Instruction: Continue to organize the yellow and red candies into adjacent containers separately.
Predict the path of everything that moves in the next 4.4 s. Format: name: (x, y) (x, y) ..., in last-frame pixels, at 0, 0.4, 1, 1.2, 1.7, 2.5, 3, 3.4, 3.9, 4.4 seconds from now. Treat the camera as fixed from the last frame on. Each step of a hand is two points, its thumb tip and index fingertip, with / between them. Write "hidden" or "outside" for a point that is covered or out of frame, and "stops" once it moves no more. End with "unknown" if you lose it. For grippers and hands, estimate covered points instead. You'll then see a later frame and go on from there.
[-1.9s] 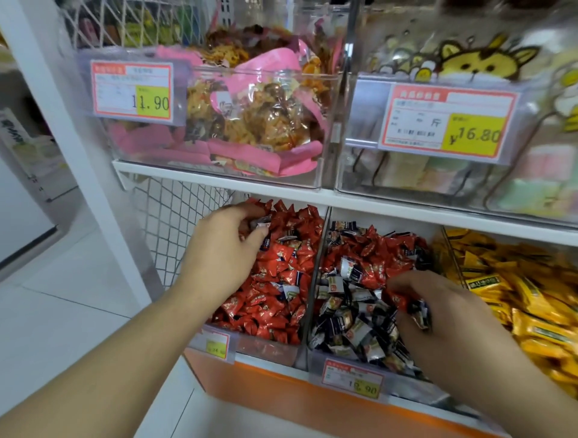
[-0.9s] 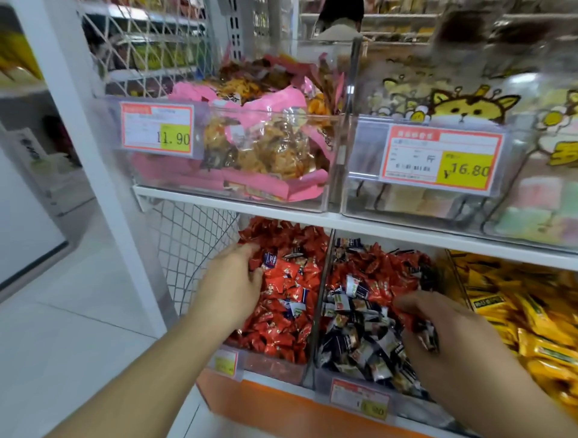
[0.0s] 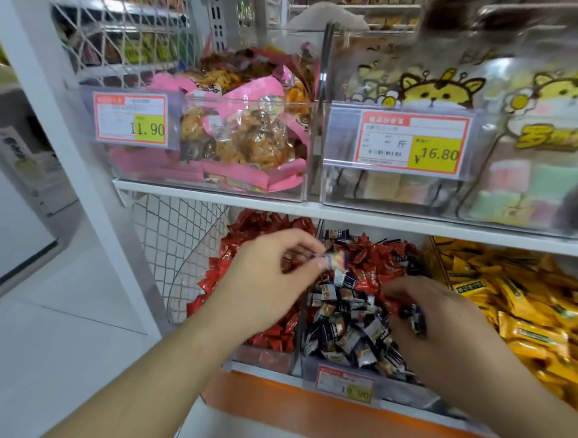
handful of black-and-white candies: (415, 319) (416, 315) (414, 319) (412, 318) (413, 319) (403, 321) (396, 323) (395, 322) (393, 322) (388, 320)
black-and-white wrapped candy: hidden (288, 255) (288, 255) (288, 255) (287, 255) (329, 291) hidden hidden hidden hidden
left hand: (324, 258)/(326, 251) (295, 258)/(289, 236) (295, 260)/(286, 242) (293, 259)/(289, 239) (287, 255)/(289, 246) (329, 287)/(349, 257) (286, 279)/(293, 262) (288, 277)/(291, 274) (376, 292)/(379, 290) (234, 256)/(236, 228)
right hand: (388, 320)/(376, 287) (391, 316)/(381, 281) (390, 324)/(377, 290) (389, 326)/(376, 292) (390, 323)/(376, 293) (404, 312)/(392, 280) (376, 322)/(361, 281) (376, 321)/(361, 283) (357, 321)/(353, 271) (356, 312)/(352, 265)

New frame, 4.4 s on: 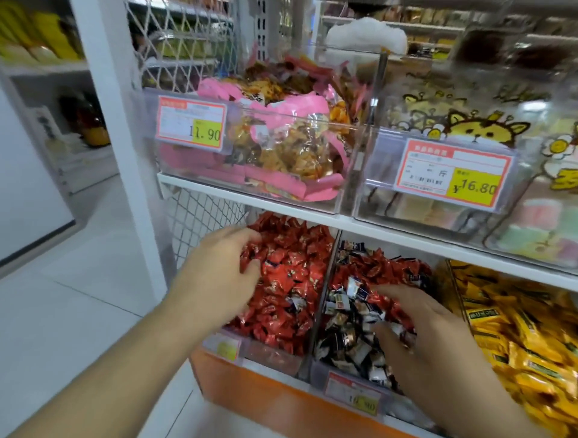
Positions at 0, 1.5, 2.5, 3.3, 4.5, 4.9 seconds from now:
navy-and-white wrapped candy: (255, 277) (255, 277) hidden hidden (284, 265) hidden
left hand: (259, 256)/(263, 229) (239, 286)/(218, 232) (238, 295)/(221, 228) (230, 282)/(217, 227) (238, 285)/(224, 224) (242, 289)/(225, 225)
right hand: (373, 324)/(371, 278) (291, 276)/(277, 254) (372, 314)/(377, 300) (256, 261)/(256, 253) (296, 252)/(291, 255) (355, 282)/(342, 266)

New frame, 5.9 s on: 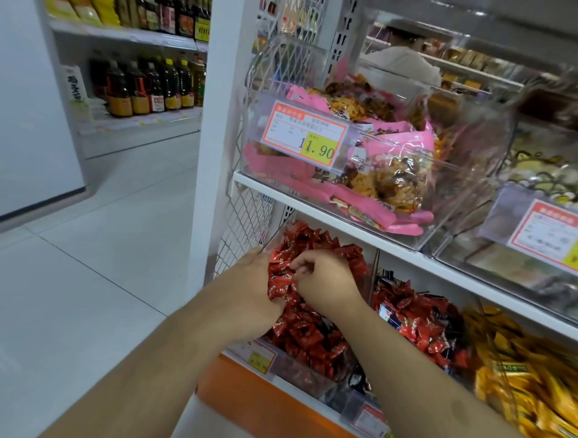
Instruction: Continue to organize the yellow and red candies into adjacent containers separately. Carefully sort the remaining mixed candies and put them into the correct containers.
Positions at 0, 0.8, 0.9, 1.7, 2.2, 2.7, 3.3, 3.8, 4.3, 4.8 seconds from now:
navy-and-white wrapped candy: hidden hidden hidden hidden (282, 278) (364, 295) hidden hidden hidden hidden
left hand: (285, 295)/(271, 238) (292, 312)/(273, 237) (291, 314)/(270, 237) (283, 317)/(260, 243) (284, 316)/(262, 243) (285, 313)/(265, 241) (334, 310)/(341, 273) (294, 297)/(302, 294) (316, 307)/(320, 295) (313, 301)/(318, 284)
right hand: (303, 274)/(291, 271) (422, 332)/(417, 328) (420, 340)/(413, 319) (279, 283)/(274, 277) (282, 281)/(273, 281) (363, 300)/(369, 297) (401, 365)/(398, 340) (368, 353)/(361, 304) (361, 352)/(353, 306) (361, 355)/(351, 311)

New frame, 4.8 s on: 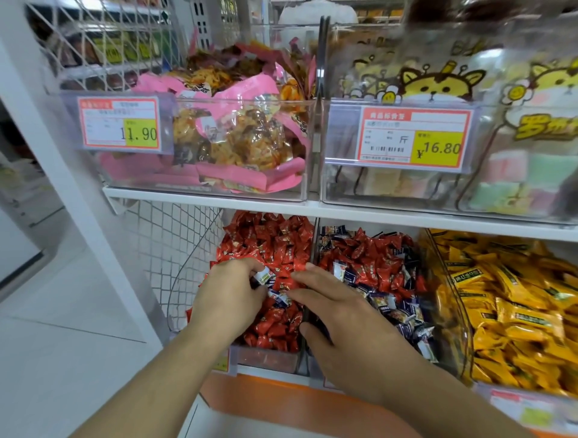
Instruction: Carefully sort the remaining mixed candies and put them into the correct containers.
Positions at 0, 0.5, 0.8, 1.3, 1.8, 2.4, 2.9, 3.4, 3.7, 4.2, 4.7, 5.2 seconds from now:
handful of black-and-white candies: hidden hidden hidden (388, 300) (366, 304) (334, 317) (337, 307) (385, 291) (376, 298) (375, 302) stops
navy-and-white wrapped candy: (263, 276) (263, 279) (257, 260) (348, 279) hidden hidden hidden hidden hidden hidden hidden hidden
navy-and-white wrapped candy: hidden hidden hidden hidden hidden (270, 284) (268, 267) hidden hidden hidden hidden hidden
left hand: (263, 284)/(264, 266) (260, 286)/(264, 273) (255, 270)/(261, 257) (341, 291)/(332, 250) (267, 278)/(268, 260) (268, 287)/(270, 272) (266, 270)/(267, 254) (280, 279)/(283, 269) (286, 292)/(273, 280) (295, 298)/(281, 288) (287, 300)/(285, 298) (297, 295)/(284, 299)
right hand: (303, 320)/(285, 282) (303, 320)/(286, 285) (302, 319)/(286, 274) (349, 292)/(343, 267) (348, 303)/(333, 261) (319, 320)/(301, 280) (323, 311)/(311, 271) (371, 294)/(368, 257) (365, 295)/(358, 260) (364, 301)/(355, 274) (363, 304)/(352, 280) (365, 307)/(351, 284)

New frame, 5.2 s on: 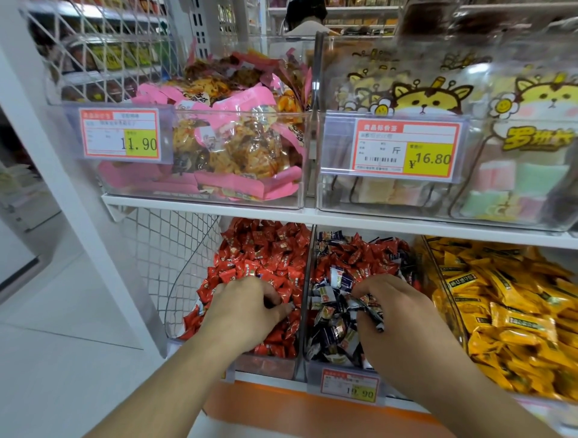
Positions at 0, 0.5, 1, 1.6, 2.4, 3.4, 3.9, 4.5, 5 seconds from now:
handful of black-and-white candies: (370, 310) (370, 312) (360, 315) (378, 307) (377, 315) (369, 313) (380, 308) (393, 303) (390, 311)
navy-and-white wrapped candy: (283, 301) (280, 295) (328, 304) hidden hidden hidden hidden hidden hidden
navy-and-white wrapped candy: hidden hidden hidden (283, 303) (279, 303) (292, 277) (325, 283) hidden hidden
left hand: (294, 301)/(281, 305) (273, 297)/(273, 297) (317, 301)/(318, 297) (281, 294)/(285, 285) (274, 305)/(285, 285) (283, 273)/(281, 268) (318, 277)/(322, 264) (277, 289)/(280, 263) (272, 285)/(271, 265)
right hand: (362, 313)/(348, 290) (362, 313)/(348, 293) (327, 310)/(321, 278) (368, 311)/(355, 282) (366, 320)/(354, 303) (344, 313)/(335, 275) (393, 286)/(386, 261) (380, 308)/(368, 287) (374, 314)/(362, 294)

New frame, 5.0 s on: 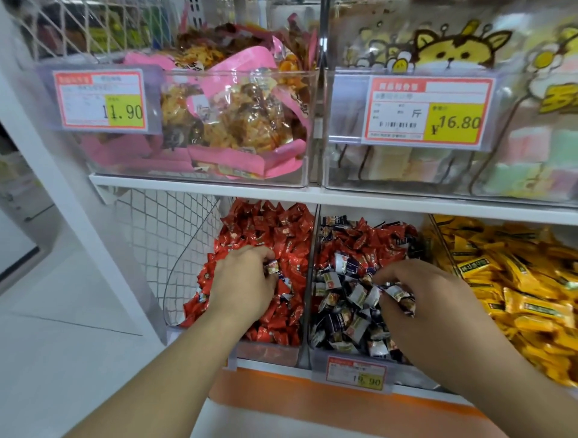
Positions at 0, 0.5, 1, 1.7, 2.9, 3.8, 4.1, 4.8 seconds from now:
handful of black-and-white candies: (399, 297) (397, 295) (382, 298) (371, 299) (373, 304) (397, 289) (390, 298) (392, 301)
navy-and-white wrapped candy: (272, 268) (261, 259) (311, 254) hidden hidden hidden hidden hidden
black-and-white wrapped candy: hidden hidden hidden (281, 290) (280, 278) hidden hidden hidden
left hand: (275, 271)/(273, 251) (265, 261)/(264, 251) (327, 261)/(324, 254) (291, 296)/(291, 283) (274, 280)/(275, 275) (288, 280)/(297, 260) (295, 294)/(304, 274) (260, 276)/(255, 272)
right hand: (383, 300)/(370, 280) (383, 301)/(368, 284) (349, 303)/(350, 254) (355, 306)/(341, 271) (361, 311)/(345, 289) (388, 299)/(382, 264) (378, 312)/(365, 284) (379, 316)/(368, 291)

